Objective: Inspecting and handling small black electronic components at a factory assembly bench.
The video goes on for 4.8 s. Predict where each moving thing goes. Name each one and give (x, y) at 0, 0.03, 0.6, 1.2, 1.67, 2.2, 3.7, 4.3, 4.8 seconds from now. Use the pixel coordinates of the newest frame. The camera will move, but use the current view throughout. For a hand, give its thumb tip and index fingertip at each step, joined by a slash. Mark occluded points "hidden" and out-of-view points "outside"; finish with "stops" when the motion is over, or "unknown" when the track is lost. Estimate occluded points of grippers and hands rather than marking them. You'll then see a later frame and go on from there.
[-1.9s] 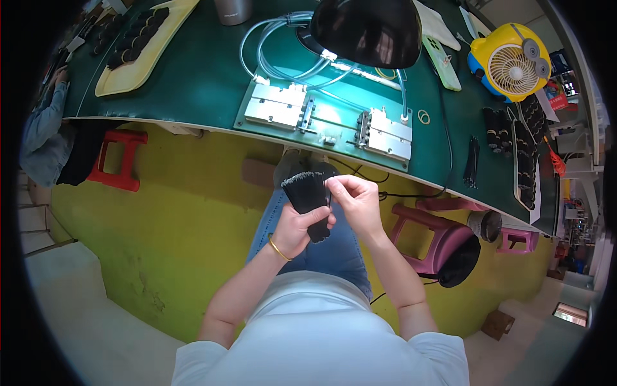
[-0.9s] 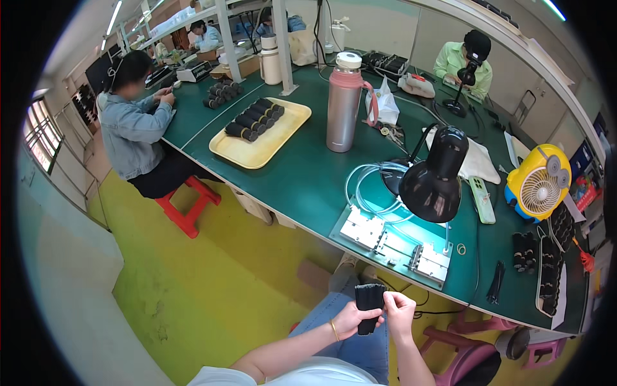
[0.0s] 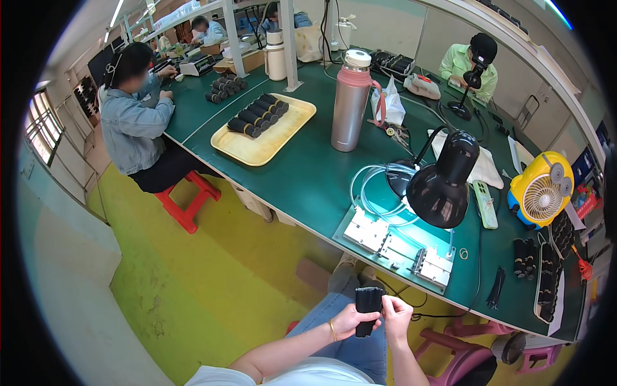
bundle of thin black wires: (367, 309) (368, 310) (366, 294) (370, 287) (370, 286) (369, 287) (370, 295) stops
left hand: (379, 313)/(380, 311) (379, 314)/(380, 312) (378, 301)/(380, 294) (383, 291)/(385, 287) (385, 290)/(386, 286) (383, 294)/(385, 288) (383, 299)/(388, 291) (381, 298)/(384, 293) (382, 302)/(385, 296)
right hand: (385, 297)/(380, 300) (385, 298)/(380, 300) (385, 282)/(378, 285) (392, 269)/(383, 272) (394, 267)/(384, 271) (391, 271)/(382, 276) (397, 279)/(388, 290) (387, 282)/(382, 285) (389, 283)/(384, 285)

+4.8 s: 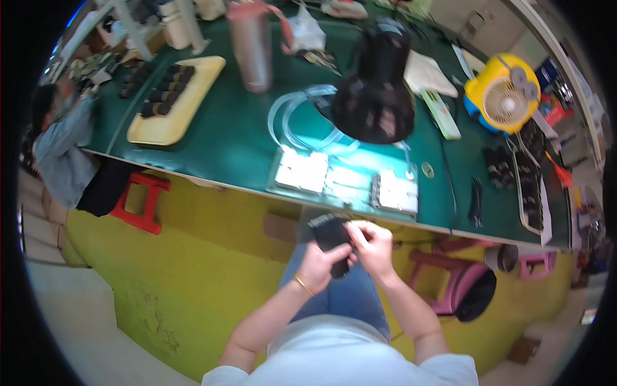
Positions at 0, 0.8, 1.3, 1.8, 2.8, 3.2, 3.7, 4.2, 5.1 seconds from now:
left hand: (349, 248)/(350, 240) (345, 237)/(344, 229) unknown
right hand: (349, 226)/(345, 228) (349, 209)/(340, 215) stops

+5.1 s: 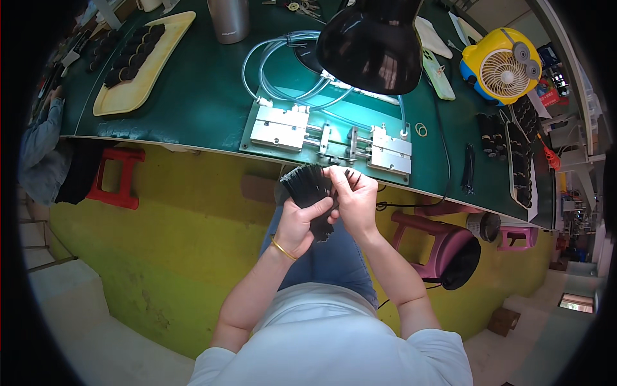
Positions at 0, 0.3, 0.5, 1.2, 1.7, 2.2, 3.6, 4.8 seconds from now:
bundle of thin black wires: (310, 196) (311, 196) (313, 195) (311, 198) (316, 195) (317, 200) (312, 203) (323, 213)
left hand: (330, 200)/(330, 188) (331, 200)/(330, 187) (333, 199)/(332, 187) (331, 199)/(331, 186) (333, 197)/(333, 185) (339, 200)/(336, 191) (338, 203)/(335, 197) (338, 212)/(338, 202)
right hand: (334, 167)/(325, 177) (337, 166)/(326, 174) (337, 165)/(327, 175) (334, 169)/(324, 177) (338, 166)/(328, 176) (340, 169)/(333, 182) (338, 167)/(335, 186) (345, 187)/(340, 196)

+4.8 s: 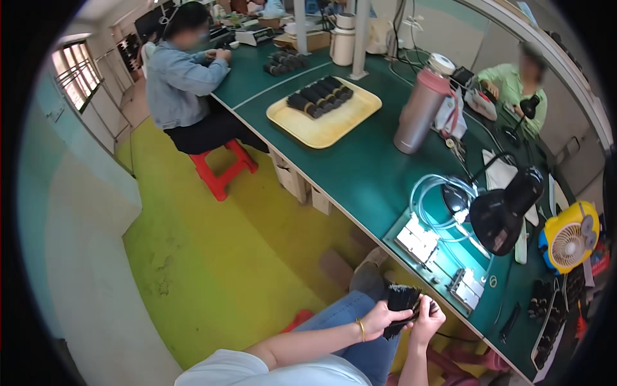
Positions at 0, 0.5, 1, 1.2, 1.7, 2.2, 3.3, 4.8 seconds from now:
bundle of thin black wires: (400, 308) (399, 304) (403, 308) (403, 307) (401, 297) (407, 291) stops
left hand: (412, 312)/(415, 305) (407, 312)/(410, 308) (410, 315)/(413, 311) (411, 315)/(415, 312) (412, 306)/(415, 301) (415, 299)/(417, 294) stops

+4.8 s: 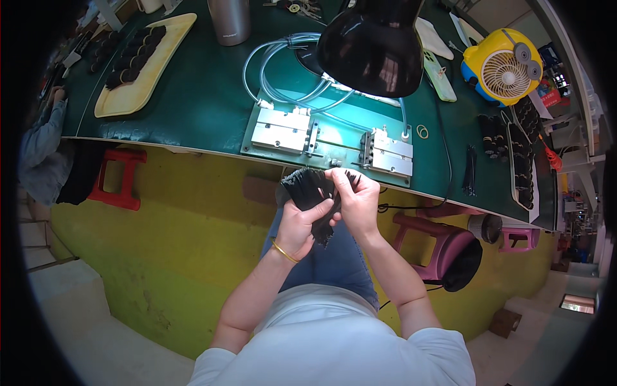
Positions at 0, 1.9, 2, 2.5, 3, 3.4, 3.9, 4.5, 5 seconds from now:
bundle of thin black wires: (312, 200) (330, 200) (330, 199) (330, 203) (308, 202) (315, 204) stops
right hand: (336, 170)/(327, 179) (353, 172)/(347, 184) (352, 171)/(346, 184) (353, 174)/(348, 188) (331, 174)/(324, 180) (337, 175)/(327, 183) (337, 173)/(329, 186) (337, 174)/(325, 181) (338, 172)/(329, 185)

